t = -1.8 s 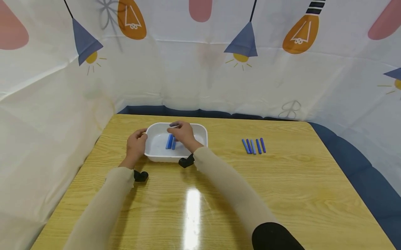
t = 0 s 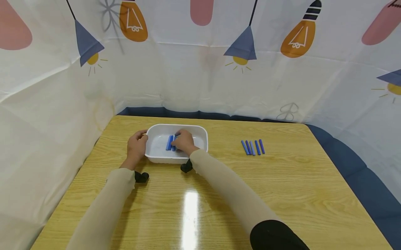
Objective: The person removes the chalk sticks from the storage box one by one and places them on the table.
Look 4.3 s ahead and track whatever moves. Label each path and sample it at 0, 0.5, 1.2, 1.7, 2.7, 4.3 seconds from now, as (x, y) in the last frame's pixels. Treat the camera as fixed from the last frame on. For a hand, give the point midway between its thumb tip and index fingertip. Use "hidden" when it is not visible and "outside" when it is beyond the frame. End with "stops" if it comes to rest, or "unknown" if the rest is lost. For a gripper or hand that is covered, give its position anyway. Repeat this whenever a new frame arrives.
blue chalk stick: (174, 143) (175, 144) (175, 144) (175, 143) (176, 137) (203, 130)
right hand: (172, 140) (173, 141) (173, 143) (173, 139) (173, 133) (201, 125)

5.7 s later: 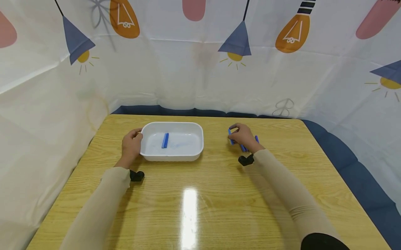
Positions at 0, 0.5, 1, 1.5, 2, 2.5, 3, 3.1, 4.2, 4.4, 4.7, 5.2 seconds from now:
blue chalk stick: (231, 137) (235, 141) (239, 143) (241, 145) stops
right hand: (230, 133) (234, 137) (237, 140) (238, 141) (236, 133) (225, 126) (216, 123) (214, 122) (184, 118) (178, 120) (168, 125) (159, 129)

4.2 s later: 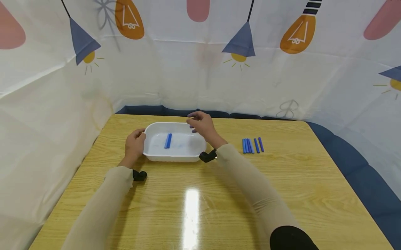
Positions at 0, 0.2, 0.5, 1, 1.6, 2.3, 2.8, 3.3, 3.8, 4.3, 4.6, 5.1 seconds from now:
dark blue chalk stick: (169, 141) (169, 141) (169, 141) (169, 141) (169, 141) (170, 141) (170, 141) (170, 141) (170, 140) (169, 137) (171, 134) (176, 133)
right hand: (187, 119) (181, 121) (171, 125) (162, 130) (166, 134) (169, 138) (169, 139) (168, 139) (167, 138) (167, 134) (168, 131) (174, 128)

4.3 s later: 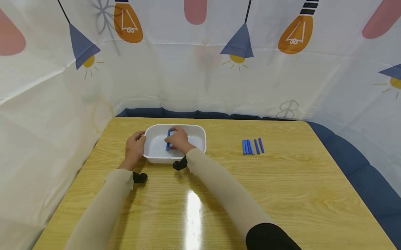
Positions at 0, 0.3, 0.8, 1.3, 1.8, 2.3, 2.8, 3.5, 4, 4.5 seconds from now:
dark blue chalk stick: (169, 139) (170, 136) (176, 135) (182, 132) (189, 130) (197, 127) (214, 125) (227, 131) (237, 137) (241, 144)
right hand: (166, 136) (168, 132) (173, 130) (180, 127) (188, 126) (196, 123) (212, 120) (227, 127) (236, 134) (241, 140)

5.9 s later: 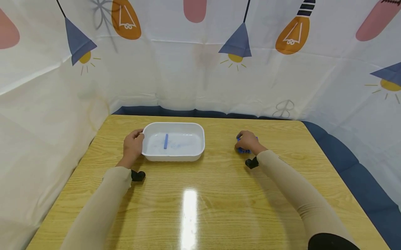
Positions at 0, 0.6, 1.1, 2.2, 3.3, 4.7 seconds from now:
right hand: (237, 143) (237, 143) (235, 134) (214, 121) (169, 124) (163, 133)

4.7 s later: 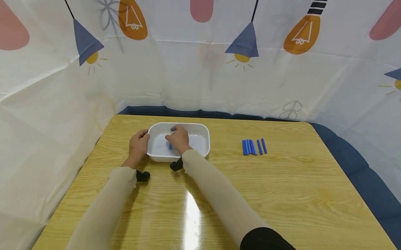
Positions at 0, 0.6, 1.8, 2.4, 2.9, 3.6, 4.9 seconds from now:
light blue chalk stick: (171, 142) (171, 142) (171, 140) (171, 140) (175, 137) (181, 133) (218, 129)
right hand: (168, 134) (169, 137) (170, 140) (167, 136) (171, 133) (178, 128) (216, 124)

